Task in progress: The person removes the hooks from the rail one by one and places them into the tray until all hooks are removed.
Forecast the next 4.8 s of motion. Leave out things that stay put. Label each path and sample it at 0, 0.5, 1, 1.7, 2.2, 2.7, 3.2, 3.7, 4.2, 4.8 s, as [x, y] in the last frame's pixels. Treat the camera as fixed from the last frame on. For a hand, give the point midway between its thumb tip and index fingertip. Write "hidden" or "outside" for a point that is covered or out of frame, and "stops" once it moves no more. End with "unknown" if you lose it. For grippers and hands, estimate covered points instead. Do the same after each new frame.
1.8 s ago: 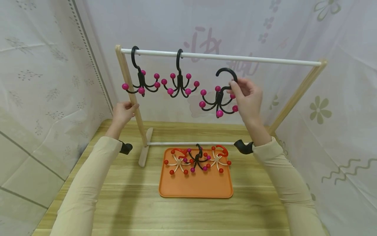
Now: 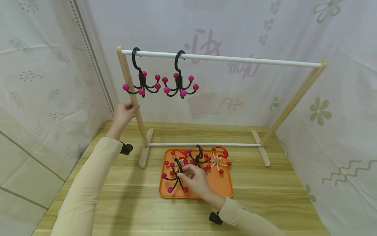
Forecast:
right hand: [174, 175] [174, 178] [169, 178] [173, 178] [174, 179] [179, 160] [189, 111] [186, 78] [175, 66] [178, 64]

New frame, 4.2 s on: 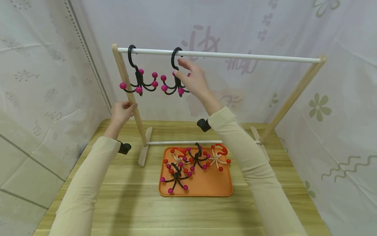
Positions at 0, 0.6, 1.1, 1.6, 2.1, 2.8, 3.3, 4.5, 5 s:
black hook with pink balls: [177, 80] [183, 79] [185, 77] [193, 73] [199, 96] [201, 140] [201, 164] [198, 177] [198, 175]
right hand: [172, 64] [175, 61] [183, 58] [194, 54] [199, 81] [200, 129] [200, 157] [198, 172] [200, 170]

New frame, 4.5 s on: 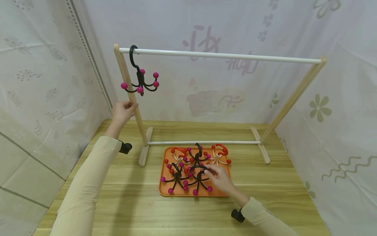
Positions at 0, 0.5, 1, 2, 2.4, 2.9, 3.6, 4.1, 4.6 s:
right hand: [199, 172] [200, 170] [204, 157] [189, 94] [178, 79] [156, 67] [134, 63] [127, 59] [134, 60]

